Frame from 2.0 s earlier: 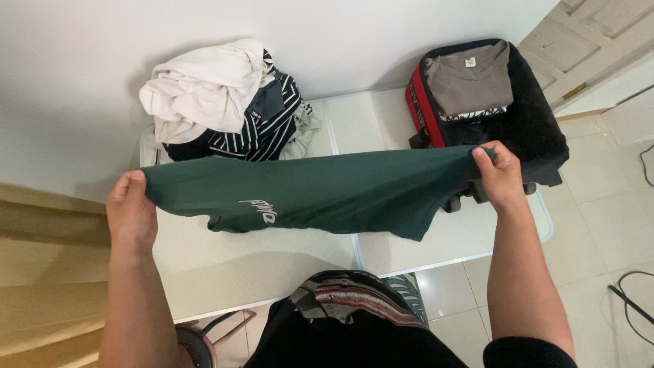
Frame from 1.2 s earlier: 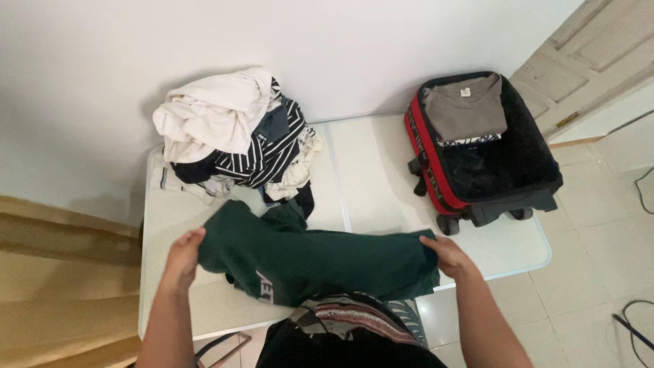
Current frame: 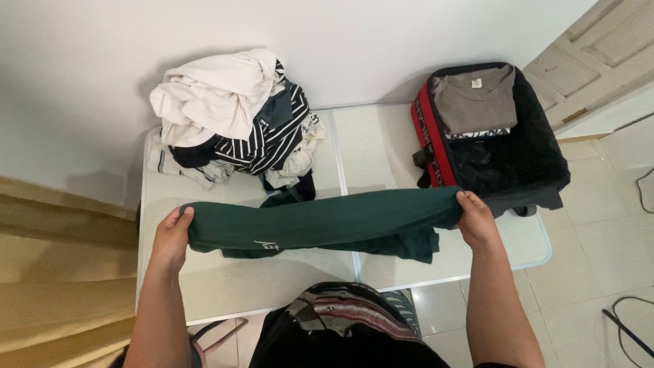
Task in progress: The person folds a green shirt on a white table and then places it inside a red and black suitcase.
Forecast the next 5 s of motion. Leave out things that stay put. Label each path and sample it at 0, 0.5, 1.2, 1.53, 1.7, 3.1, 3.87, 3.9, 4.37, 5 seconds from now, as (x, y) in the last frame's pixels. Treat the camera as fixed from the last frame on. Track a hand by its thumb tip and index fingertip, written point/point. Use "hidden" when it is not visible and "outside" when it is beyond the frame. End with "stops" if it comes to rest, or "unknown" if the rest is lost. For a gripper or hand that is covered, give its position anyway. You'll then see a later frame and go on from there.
green t-shirt: (325, 222) (329, 223) (323, 223) (330, 198) (333, 196) (333, 155) (334, 162) (334, 162) (343, 178) (340, 181)
left hand: (190, 211)/(198, 210) (208, 221)/(211, 210) (186, 204)/(190, 206) (178, 177)/(182, 176) (169, 164)/(175, 163) (128, 101)/(111, 82) (119, 117)/(102, 98) (119, 117)/(103, 99) (148, 138)/(140, 114) (150, 164)/(146, 159)
right hand: (461, 194)/(456, 197) (456, 197)/(450, 202) (456, 188)/(450, 189) (482, 160)/(473, 160) (489, 156)/(484, 157) (544, 118)/(538, 126) (551, 109)/(550, 119) (554, 109)/(552, 119) (547, 128)/(562, 118) (540, 159)/(534, 141)

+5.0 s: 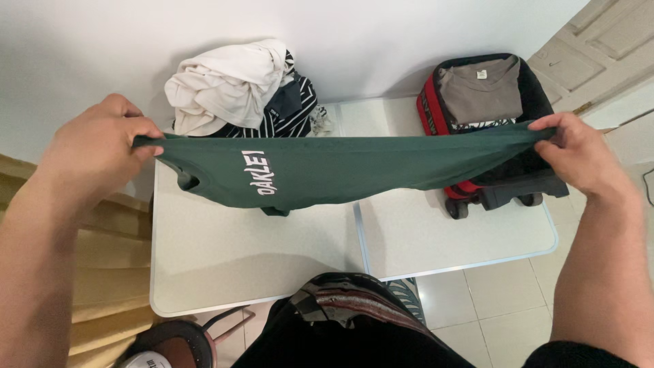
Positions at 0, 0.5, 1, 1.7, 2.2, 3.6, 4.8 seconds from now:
green t-shirt: (342, 169) (330, 139) (326, 154) (330, 200) (330, 57) (332, 222) (326, 211)
left hand: (155, 149)/(152, 144) (139, 76)/(141, 79) (147, 202)/(151, 191) (205, 199)/(211, 193) (70, 107)/(67, 92) (269, 224)/(266, 207) (241, 251)/(244, 243)
right hand: (540, 148)/(534, 130) (523, 105)/(524, 99) (508, 167)/(507, 162) (448, 175)/(443, 169) (563, 104)/(564, 90) (397, 208)/(405, 186) (394, 229)/(399, 211)

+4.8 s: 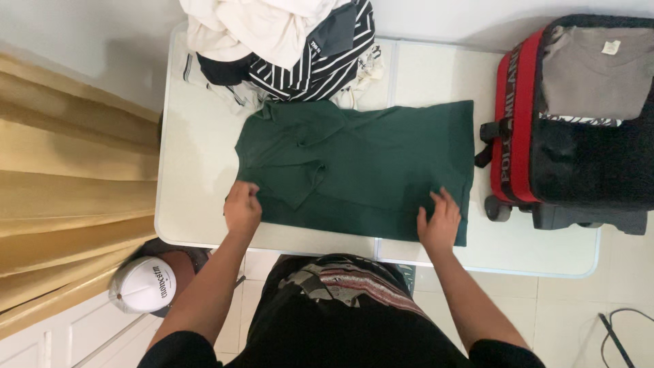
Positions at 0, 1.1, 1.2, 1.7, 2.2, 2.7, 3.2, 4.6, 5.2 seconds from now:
green t-shirt: (355, 171) (339, 175) (339, 177) (339, 175) (343, 175) (341, 171) (350, 173) (347, 185) (347, 191)
left hand: (251, 192)/(255, 185) (218, 209)/(218, 211) (217, 208)/(217, 211) (227, 211)/(216, 211) (227, 212)/(217, 212) (222, 213)/(213, 214) (240, 214)/(226, 211) (297, 220)/(293, 201) (229, 240)/(223, 231)
right hand: (423, 208)/(435, 192) (303, 230)/(288, 217) (316, 235)/(300, 223) (323, 221)/(323, 215) (320, 164)/(329, 165) (344, 231)/(348, 217) (448, 227)/(464, 227) (456, 236)/(463, 223) (462, 245)/(465, 241)

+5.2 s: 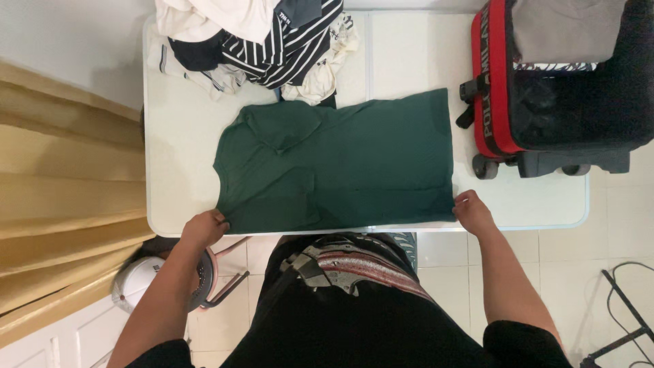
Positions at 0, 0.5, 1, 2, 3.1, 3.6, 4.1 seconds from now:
green t-shirt: (337, 166) (332, 166) (335, 169) (323, 173) (306, 180) stops
left hand: (226, 227)/(219, 220) (263, 143)/(265, 114) (261, 124)/(261, 119) (215, 137)/(216, 137) (227, 165)/(220, 162) (211, 153)/(203, 139) (206, 153)/(213, 149)
right hand: (457, 207)/(460, 202) (439, 133)/(447, 115) (440, 124)/(445, 112) (452, 142)/(452, 134) (242, 191)/(245, 175) (242, 196)/(241, 181) (244, 216)/(249, 208)

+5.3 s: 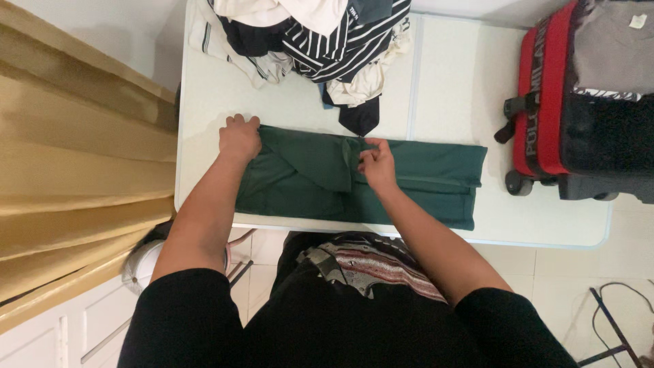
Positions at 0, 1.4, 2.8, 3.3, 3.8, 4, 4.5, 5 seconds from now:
green t-shirt: (358, 180) (362, 182) (361, 182) (359, 183) (358, 170) (357, 163) (359, 163) (357, 175)
left hand: (254, 137)/(254, 127) (259, 135)/(258, 127) (256, 135)/(258, 129) (257, 131)/(251, 121) (292, 144)/(268, 136) (293, 126)/(265, 123) (288, 122)/(285, 130) (287, 157)/(280, 158)
right hand: (363, 153)/(365, 143) (358, 157)/(358, 152) (354, 166)/(368, 167) (364, 192)/(372, 193) (455, 189)/(467, 169) (465, 176)/(468, 158) (481, 165)/(483, 159) (473, 202)/(477, 188)

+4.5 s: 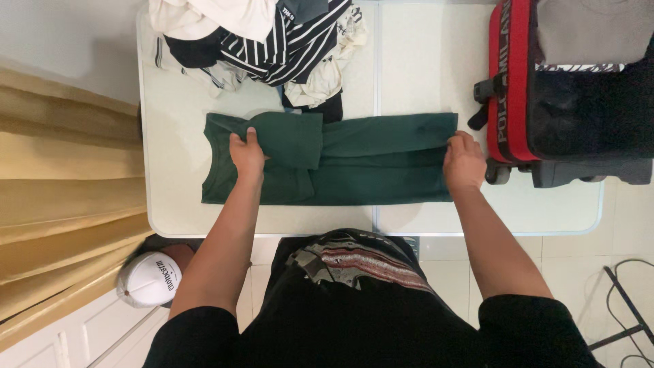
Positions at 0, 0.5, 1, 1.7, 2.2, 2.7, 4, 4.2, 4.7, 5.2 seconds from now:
green t-shirt: (329, 160) (329, 174) (326, 183) (326, 174) (325, 175) (325, 173) (321, 175) stops
left hand: (252, 128)/(251, 136) (256, 163)/(251, 164) (247, 181)/(236, 179) (202, 145)/(185, 131) (296, 223)/(299, 201) (301, 214)/(302, 207) (300, 177)/(290, 150) (260, 155)/(246, 132) (281, 184)/(268, 158) (254, 196)/(241, 178)
right hand: (450, 150)/(451, 144) (449, 189)/(451, 174) (447, 202)/(450, 194) (423, 188)/(429, 161) (422, 189)/(431, 161) (423, 183)/(432, 159) (400, 194)/(415, 172) (421, 187)/(438, 168) (330, 210)/(333, 185) (401, 197)/(401, 178)

